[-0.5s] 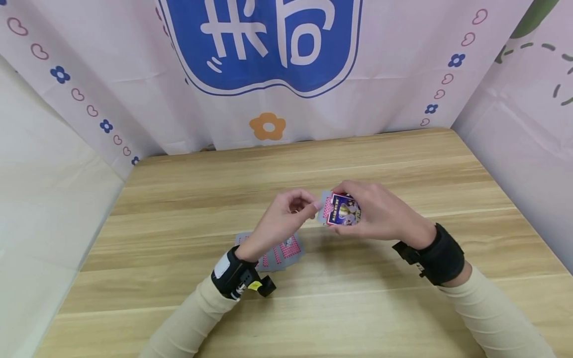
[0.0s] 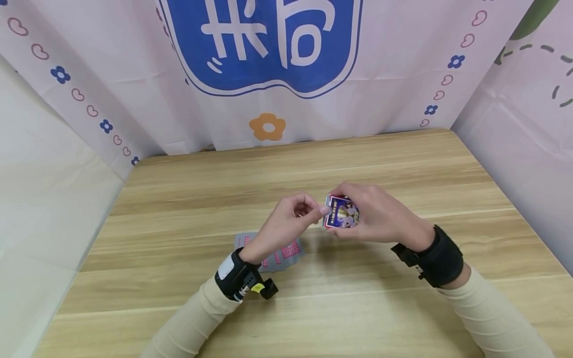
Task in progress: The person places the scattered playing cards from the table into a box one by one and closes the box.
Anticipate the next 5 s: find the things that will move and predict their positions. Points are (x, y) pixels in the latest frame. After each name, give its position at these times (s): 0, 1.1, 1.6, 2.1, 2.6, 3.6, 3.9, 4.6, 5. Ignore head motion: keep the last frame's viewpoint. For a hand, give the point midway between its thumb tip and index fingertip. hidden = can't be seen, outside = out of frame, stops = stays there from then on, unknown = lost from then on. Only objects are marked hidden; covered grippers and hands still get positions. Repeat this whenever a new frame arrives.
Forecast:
pink-backed playing card: (289, 248) (289, 248) (289, 241) (293, 227) (296, 206) (309, 212) (319, 208) (329, 208) (328, 211)
left hand: (315, 212) (287, 223) (281, 238) (289, 228) (295, 201) (308, 205) (301, 193) (310, 210) (312, 214)

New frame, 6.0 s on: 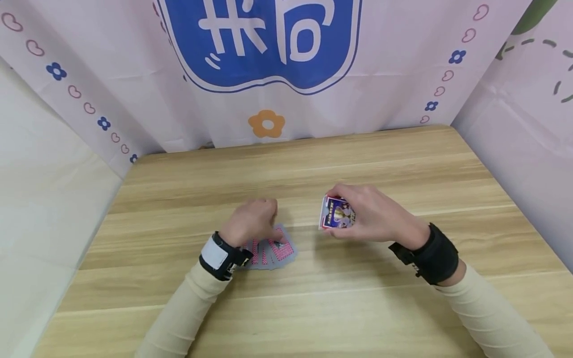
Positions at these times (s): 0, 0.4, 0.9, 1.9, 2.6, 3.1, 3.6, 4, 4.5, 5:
pink-backed playing card: (281, 245) (283, 244) (287, 230) (302, 205) (325, 206) (329, 207) (326, 212) (322, 216) hidden hidden
left hand: (271, 230) (275, 234) (282, 220) (294, 197) (297, 196) (303, 207) (304, 213) (305, 217) (289, 225) (273, 245)

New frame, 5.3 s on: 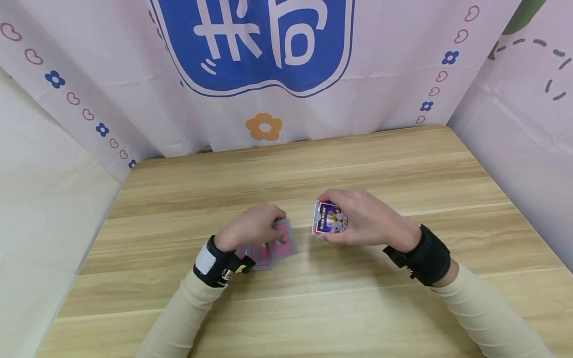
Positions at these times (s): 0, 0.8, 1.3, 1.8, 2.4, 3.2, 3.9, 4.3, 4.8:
pink-backed playing card: (282, 238) (294, 207) (306, 206) (318, 204) (322, 210) (318, 214) hidden hidden hidden
pink-backed playing card: hidden (269, 241) (269, 241) (269, 241) (269, 241) (269, 241) (269, 241) (266, 234) (272, 226)
left hand: (277, 235) (291, 198) (300, 197) (295, 195) (300, 213) (303, 218) (276, 215) (251, 238) (261, 222)

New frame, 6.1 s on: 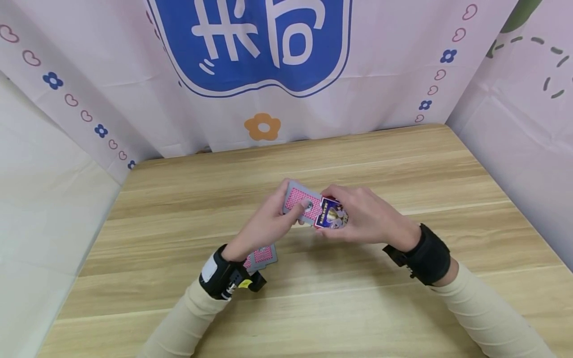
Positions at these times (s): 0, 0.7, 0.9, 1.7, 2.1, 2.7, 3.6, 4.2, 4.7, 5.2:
pink-backed playing card: (305, 204) (316, 206) (318, 207) (316, 214) (314, 216) hidden hidden hidden hidden hidden
pink-backed playing card: (263, 251) (263, 251) (263, 251) (263, 251) (263, 251) (263, 251) (268, 233) (290, 212) (301, 205) (310, 202)
left hand: (299, 198) (292, 200) (294, 205) (302, 214) (304, 215) (286, 221) (260, 228) (286, 200) (296, 193) (283, 188)

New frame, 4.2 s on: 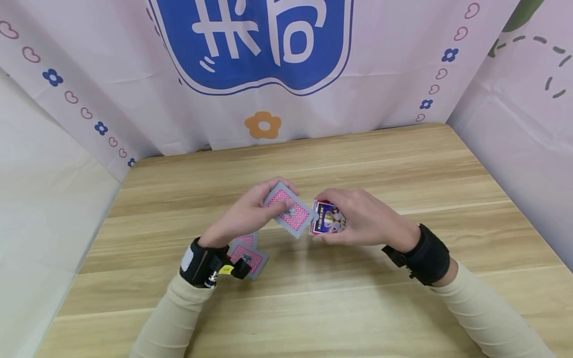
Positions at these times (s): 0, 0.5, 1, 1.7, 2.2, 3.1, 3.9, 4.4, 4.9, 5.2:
pink-backed playing card: (289, 209) (301, 203) (308, 200) (315, 204) (317, 207) (312, 216) (310, 219) hidden hidden hidden
left hand: (286, 199) (296, 192) (283, 186) (293, 198) (293, 199) (299, 208) (296, 212) (240, 251) (260, 240) (252, 252)

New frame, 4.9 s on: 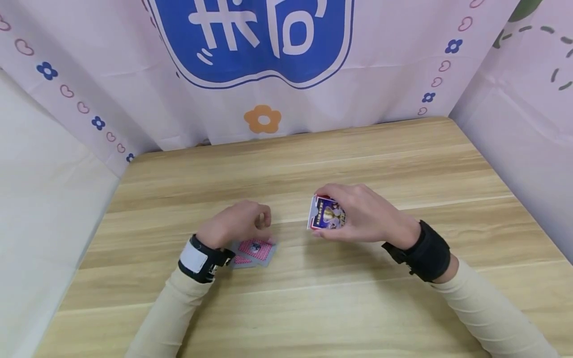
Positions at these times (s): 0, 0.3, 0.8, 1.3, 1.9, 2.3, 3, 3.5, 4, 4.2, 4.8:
purple playing card box: (328, 214) (327, 214) (327, 213) (328, 211) (327, 218) (335, 205) (335, 206) (333, 211) (329, 216) stops
pink-backed playing card: (256, 249) (255, 251) (281, 196) (292, 210) (295, 215) (312, 199) (318, 201) (316, 207) (312, 214) (312, 216) hidden
left hand: (259, 237) (251, 248) (282, 201) (291, 218) (293, 210) (287, 198) (289, 205) (290, 212) (297, 219) (298, 221) (262, 233)

